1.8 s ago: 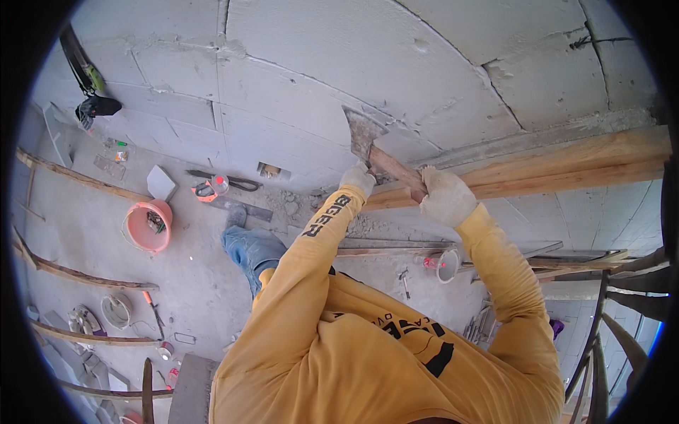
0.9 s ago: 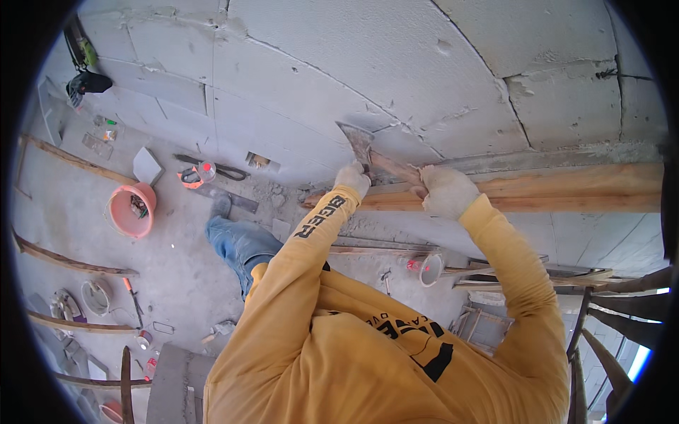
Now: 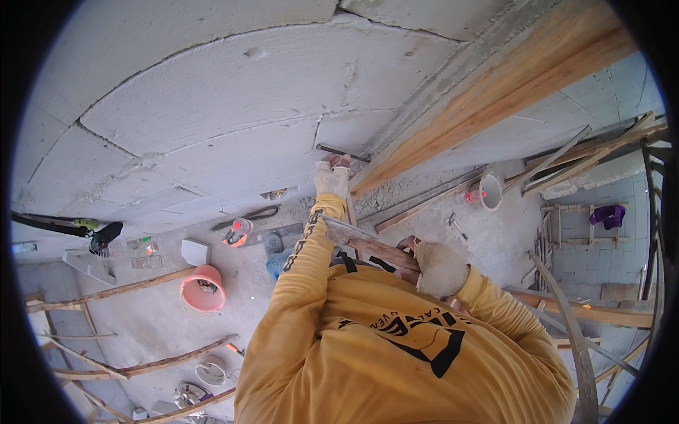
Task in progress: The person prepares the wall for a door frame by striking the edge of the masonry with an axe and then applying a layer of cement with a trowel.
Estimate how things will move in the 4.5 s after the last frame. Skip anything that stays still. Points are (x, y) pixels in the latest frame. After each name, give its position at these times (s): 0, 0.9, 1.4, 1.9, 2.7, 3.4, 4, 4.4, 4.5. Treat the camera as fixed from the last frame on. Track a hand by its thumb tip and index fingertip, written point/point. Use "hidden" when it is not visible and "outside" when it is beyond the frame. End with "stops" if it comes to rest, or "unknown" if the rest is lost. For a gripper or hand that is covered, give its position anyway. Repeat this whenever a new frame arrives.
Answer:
axe with wooden handle: (363, 244) (389, 304) (387, 285) (401, 285) (331, 302) (328, 303) (332, 309) stops
bent metal rod: (343, 153) (333, 152) (326, 153) (319, 155) (367, 160) (351, 156) (339, 162) (372, 151) (352, 169)
left hand: (341, 156)/(339, 158) (329, 160)/(320, 151) (310, 158)/(315, 148) (308, 162)/(309, 149) (344, 173)/(351, 170) (337, 178)/(337, 175) (325, 161)/(331, 161) (383, 152)/(378, 156) (363, 166)/(355, 172)
right hand: (402, 272)/(409, 253) (380, 323)/(380, 329) (378, 305)/(380, 310) (389, 302)/(391, 307) (311, 308)/(307, 312) (306, 304)/(301, 311) (308, 321)/(306, 325) (317, 326)/(316, 329) (317, 328)/(315, 330)

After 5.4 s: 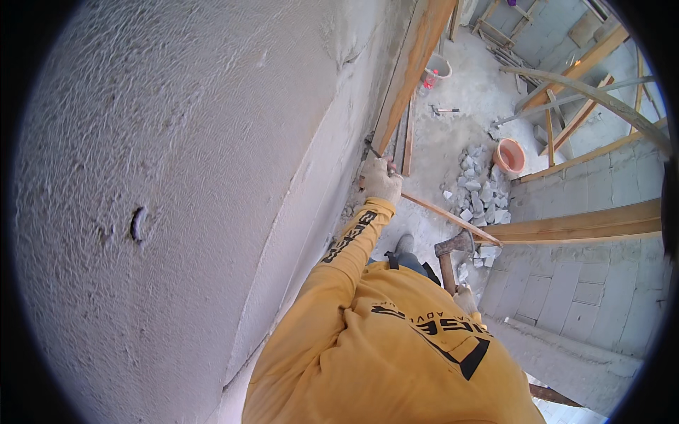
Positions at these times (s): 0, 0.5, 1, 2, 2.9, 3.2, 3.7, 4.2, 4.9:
axe with wooden handle: (448, 260) (464, 198) (463, 148) (420, 133) (563, 113) (425, 121) (419, 129) (412, 136) (465, 190)
bent metal rod: (376, 154) (396, 127) (392, 121) (391, 123) (392, 122) (387, 118) (388, 124) (376, 143) (360, 169)
left hand: (396, 165)/(394, 161) (402, 139)/(390, 132) (395, 132)/(384, 127) (394, 130)/(384, 123) (393, 133)/(382, 126) (390, 128)/(380, 124) (390, 132)/(379, 125) (382, 138)/(373, 133) (355, 187)/(354, 184)
right hand: (448, 291)/(451, 292) (464, 244)/(470, 239) (467, 194)/(475, 188) (440, 163)/(448, 158) (471, 127)/(471, 122) (445, 165)/(449, 159) (442, 165)/(448, 161) (437, 178)/(446, 174) (475, 229)/(479, 228)

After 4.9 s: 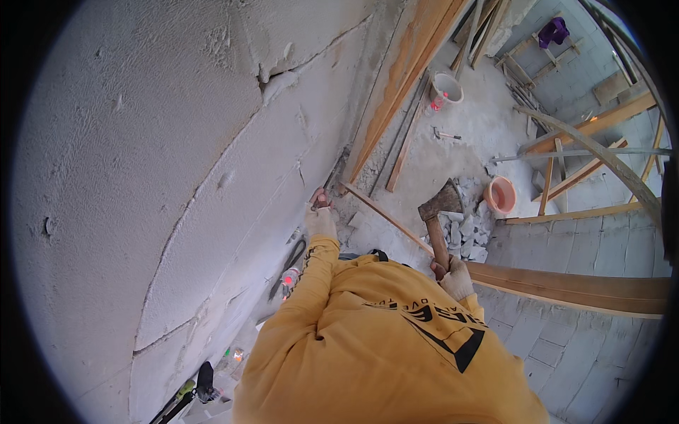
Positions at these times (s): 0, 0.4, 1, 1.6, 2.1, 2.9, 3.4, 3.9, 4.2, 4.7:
axe with wooden handle: (435, 223) (419, 217) (411, 224) (399, 228) (338, 226) (367, 183) (423, 229) (401, 247) (390, 245) (387, 250)
bent metal rod: (332, 177) (327, 179) (313, 207) (333, 173) (348, 157) (340, 170) (335, 179) (341, 166) (346, 168) (348, 168)
left hand: (322, 194)/(323, 191) (318, 197)/(320, 195) (309, 214)/(308, 211) (334, 177)/(333, 171) (344, 173)/(345, 162) (338, 179)/(337, 173) (326, 201)/(326, 196) (339, 195)/(338, 185) (351, 197)/(351, 188) (350, 201)/(351, 191)
right hand: (435, 265)/(441, 265) (422, 260)/(430, 265) (416, 267)/(424, 267) (402, 279)/(413, 277) (366, 243)/(376, 230) (385, 222)/(397, 214) (407, 261)/(413, 266) (383, 272)/(389, 274) (373, 272)/(381, 274) (377, 265)/(382, 265)

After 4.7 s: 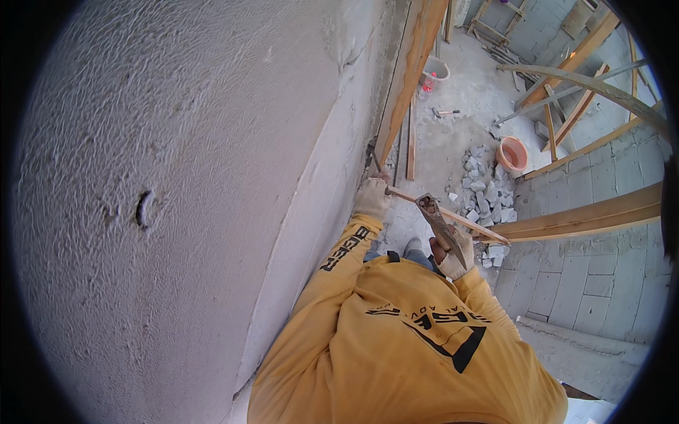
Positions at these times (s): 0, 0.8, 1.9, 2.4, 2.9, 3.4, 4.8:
axe with wooden handle: (439, 225) (407, 220) (426, 228) (432, 232) (441, 213) (473, 212) (434, 161)
bent metal rod: (377, 163) (362, 159) (374, 150) (370, 154) (367, 148) (379, 148) (370, 151)
left hand: (387, 193)/(386, 184) (381, 183)/(381, 177) (379, 165)/(376, 155) (376, 167)/(373, 159) (372, 160)/(368, 150) stops
right hand: (434, 242)/(438, 241) (417, 238)/(423, 233) (439, 257)/(445, 255) (444, 259)/(451, 259) (413, 204)/(419, 198) (420, 186)/(426, 185) (435, 194)/(442, 189)

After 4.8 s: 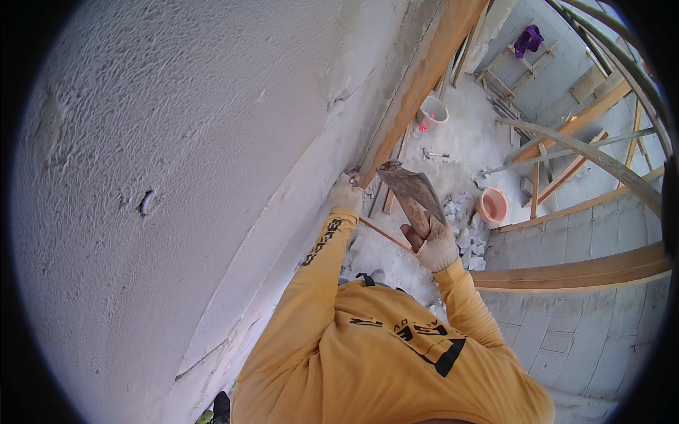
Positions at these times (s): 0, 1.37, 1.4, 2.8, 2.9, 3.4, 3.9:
axe with wooden handle: (412, 198) (374, 268) (376, 273) (390, 254) (397, 261) (383, 252) (396, 265)
bent metal rod: (353, 177) (355, 192) (357, 193) (327, 221) (331, 226) (344, 199) (358, 186)
left hand: (353, 187)/(351, 178) (354, 205)/(355, 195) (357, 205)/(359, 196) (315, 227)/(319, 225) (322, 229)/(326, 227) (347, 204)/(346, 198) (364, 202)/(362, 187)
right hand: (406, 230)/(414, 226) (387, 262)/(394, 256) (390, 262)/(395, 256) (408, 282)/(420, 280) (411, 290)/(423, 289) (400, 283)/(415, 281) (400, 266)/(409, 258)

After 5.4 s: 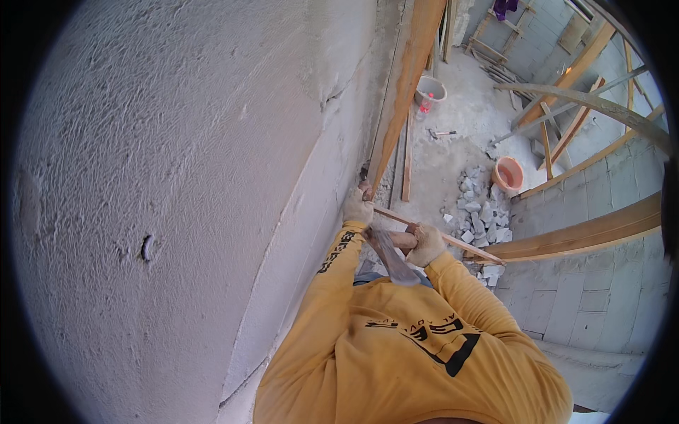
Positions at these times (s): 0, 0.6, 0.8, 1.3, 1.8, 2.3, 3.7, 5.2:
axe with wooden handle: (390, 246) (370, 231) (398, 283) (375, 219) (372, 221) (384, 220) (445, 259) (368, 266)
bent metal rod: (363, 180) (355, 181) (366, 183) (353, 183) (349, 182) (357, 184) (345, 222) (354, 193)
left hand: (370, 199)/(367, 186) (360, 189)/(360, 183) (371, 195)/(369, 187) (355, 189)/(354, 180) (348, 186)/(350, 181) (352, 188)/(356, 182) (342, 237)/(341, 232) (358, 193)/(356, 188)
right hand: (402, 241)/(410, 239) (396, 250)/(402, 248) (396, 247)/(402, 243) (397, 245)/(403, 242) (396, 247)/(404, 243) (406, 243)/(414, 243) (444, 292)/(455, 291) (398, 245)/(406, 238)

